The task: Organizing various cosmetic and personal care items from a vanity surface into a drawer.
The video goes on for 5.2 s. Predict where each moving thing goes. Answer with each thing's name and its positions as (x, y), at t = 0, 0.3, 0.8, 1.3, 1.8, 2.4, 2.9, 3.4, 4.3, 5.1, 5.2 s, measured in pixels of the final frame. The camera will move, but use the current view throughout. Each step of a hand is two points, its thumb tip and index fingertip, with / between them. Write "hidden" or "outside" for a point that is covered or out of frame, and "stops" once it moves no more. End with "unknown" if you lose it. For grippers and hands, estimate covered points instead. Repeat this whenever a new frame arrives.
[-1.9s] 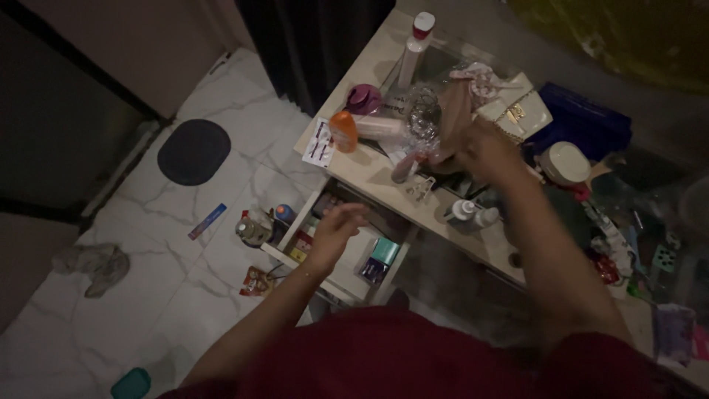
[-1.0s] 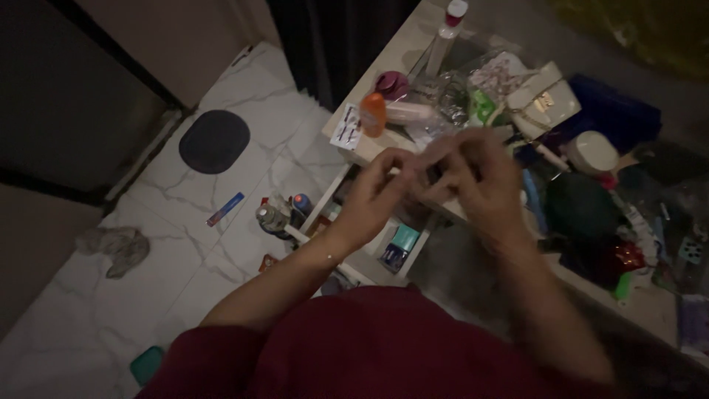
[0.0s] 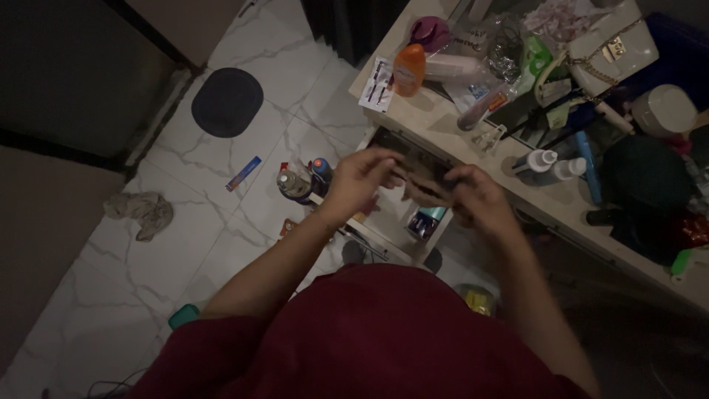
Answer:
dusty pink fabric hair bow: (421, 186) (413, 197) (429, 189) (431, 191) (397, 188) (384, 199) (368, 180) (370, 179) (416, 166) (394, 175) (389, 178)
left hand: (390, 161)/(400, 156) (376, 151)/(385, 148) (366, 142)/(376, 141) (361, 144)/(371, 142) (414, 217)/(409, 175) (395, 213)/(373, 185) (381, 184)/(373, 164) (381, 185)/(373, 180) (331, 214)/(339, 214) (334, 221)/(341, 219) (335, 225)/(342, 222)
right hand: (459, 186)/(453, 177) (460, 201)/(457, 189) (474, 210)/(472, 202) (477, 211)/(473, 207) (420, 174)/(417, 172) (403, 179)/(392, 183) (380, 200)/(376, 191) (362, 207)/(371, 192) (424, 172)/(424, 171) (389, 174)/(398, 176) (386, 169)/(395, 172)

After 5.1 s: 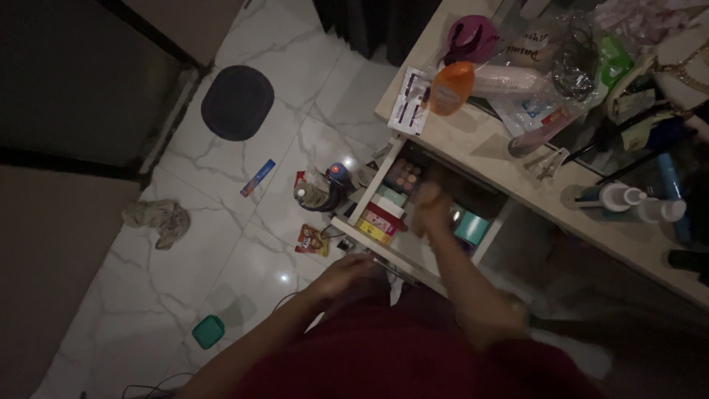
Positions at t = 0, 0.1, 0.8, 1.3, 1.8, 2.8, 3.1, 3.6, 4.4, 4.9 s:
dusty pink fabric hair bow: (427, 199) (422, 206) (430, 212) (427, 226) (406, 257) (412, 239) (427, 237) (414, 230) (413, 236) (428, 224)
left hand: (366, 265)/(373, 260) (367, 270)/(374, 264) (365, 284)/(371, 279) (384, 274)/(389, 269) (378, 278)/(384, 273) (411, 267)/(401, 222) (434, 243)/(430, 207) (424, 227)/(417, 217) (416, 227)/(421, 222) (437, 215)/(444, 208)
right hand: (421, 199)/(430, 200) (419, 197)/(428, 199) (426, 207)/(437, 198) (428, 242)/(428, 212) (413, 274)/(405, 269) (422, 252)/(420, 244) (447, 230)/(440, 231) (452, 199)/(452, 190) (452, 199)/(454, 185) (441, 209)/(439, 192)

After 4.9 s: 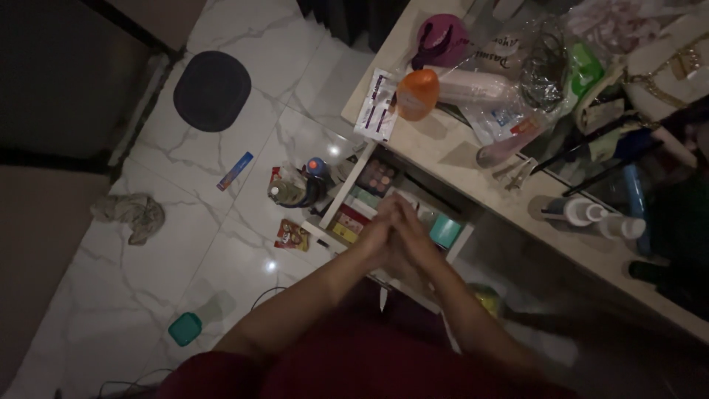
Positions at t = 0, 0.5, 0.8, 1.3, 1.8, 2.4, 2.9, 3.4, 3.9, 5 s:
dusty pink fabric hair bow: (390, 225) (414, 189) (421, 181) (412, 183) (418, 197) stops
small white bottle with dark blue label: (573, 212) (573, 212) (573, 212) (573, 212) (573, 212) (562, 194) (549, 193) (447, 243) (394, 234) (374, 214)
small white bottle with pale blue label: (616, 227) (616, 227) (616, 227) (616, 227) (616, 227) (599, 209) (577, 215) (475, 248) (427, 253) (408, 250)
left hand: (399, 216)/(407, 208) (374, 221)/(374, 209) (341, 251)/(347, 246) (344, 247)/(351, 240) (358, 242)/(368, 237) (416, 245)/(426, 237) (436, 240)/(452, 231) (455, 257)/(466, 243) (396, 236)/(404, 220) (364, 204)/(382, 226)
right hand: (399, 212)/(399, 193) (418, 194)/(416, 186) (433, 176)/(429, 170) (433, 171)/(433, 160) (536, 238)/(601, 230) (559, 215)/(599, 177) (556, 219)/(578, 203) (463, 260)/(457, 241) (438, 254)/(412, 239) (415, 230)/(398, 247)

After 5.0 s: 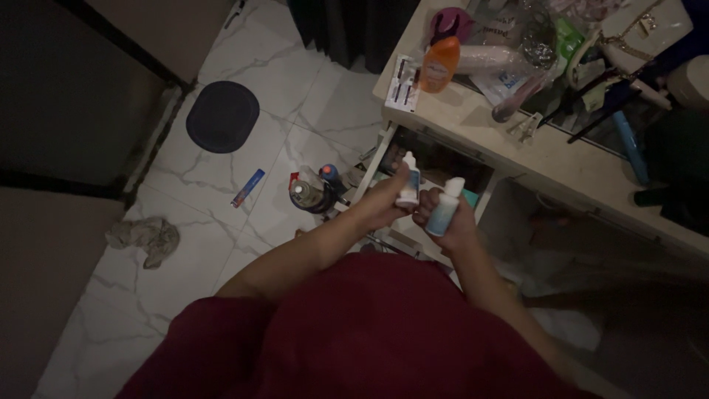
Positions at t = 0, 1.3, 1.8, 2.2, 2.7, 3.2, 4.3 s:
small white bottle with dark blue label: (409, 182) (409, 206) (412, 203) (412, 212) (435, 162) (420, 173) hidden
small white bottle with pale blue label: (444, 208) (422, 214) (424, 217) (418, 233) (424, 176) (407, 185) (374, 194)
left hand: (404, 167)/(419, 188) (421, 188)/(412, 188) (419, 227)/(425, 204) (415, 238)/(416, 209) (393, 223)/(388, 201) (403, 195)/(403, 202) (377, 188)/(379, 195)
right hand: (452, 186)/(438, 201) (433, 193)/(426, 201) (421, 210)/(429, 187) (417, 217)/(413, 199) (439, 170)/(446, 169) (427, 185)/(420, 184) (417, 147)/(435, 142)

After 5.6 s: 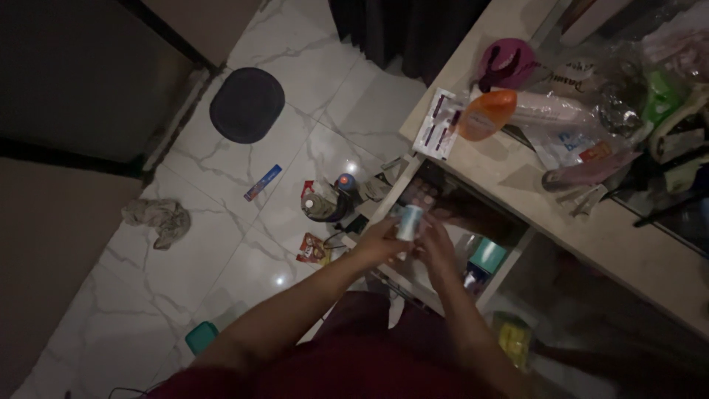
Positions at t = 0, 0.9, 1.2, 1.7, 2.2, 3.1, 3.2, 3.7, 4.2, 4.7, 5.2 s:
white and purple sachet: (439, 124) (439, 124) (439, 124) (439, 124) (439, 124) (439, 124) (439, 124) (439, 124) (435, 170) (511, 327) (452, 278)
left hand: (410, 244)/(410, 225) (394, 259)/(395, 242) (383, 256)/(385, 240) (414, 254)/(416, 238) (419, 233)/(417, 218) (418, 226)/(416, 213) (416, 228)/(413, 217) (406, 183)/(404, 178) (401, 155)/(401, 157) (465, 298)/(479, 284) (431, 257)/(423, 233)
right hand: (430, 225)/(428, 222) (454, 188)/(450, 183) (445, 187)/(457, 176) (439, 188)/(456, 184) (445, 198)/(454, 190) (443, 206)/(450, 201) (448, 212)/(453, 206) (488, 250)/(495, 235) (568, 278)/(563, 269) (510, 249)/(482, 252) (458, 255)/(452, 243)

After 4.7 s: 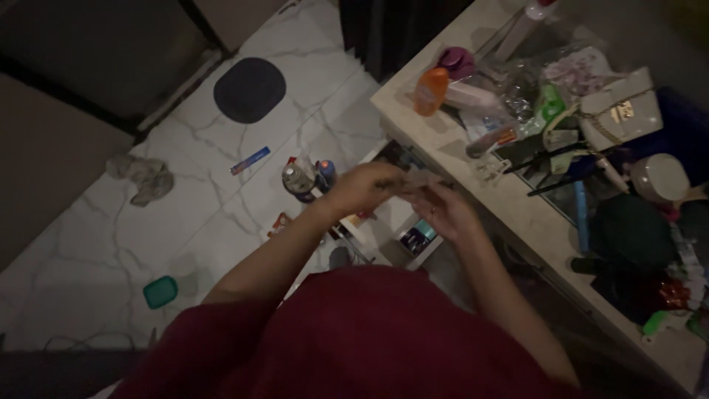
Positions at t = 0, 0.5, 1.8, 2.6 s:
white and purple sachet: (414, 183) (390, 170) (386, 187) (418, 213)
left hand: (394, 188)/(406, 178) (379, 176)/(378, 163) (359, 193)/(361, 190) (355, 199)/(358, 196)
right hand: (439, 179)/(419, 184) (401, 184)/(400, 178) (396, 198)/(396, 200) (427, 218)/(439, 206)

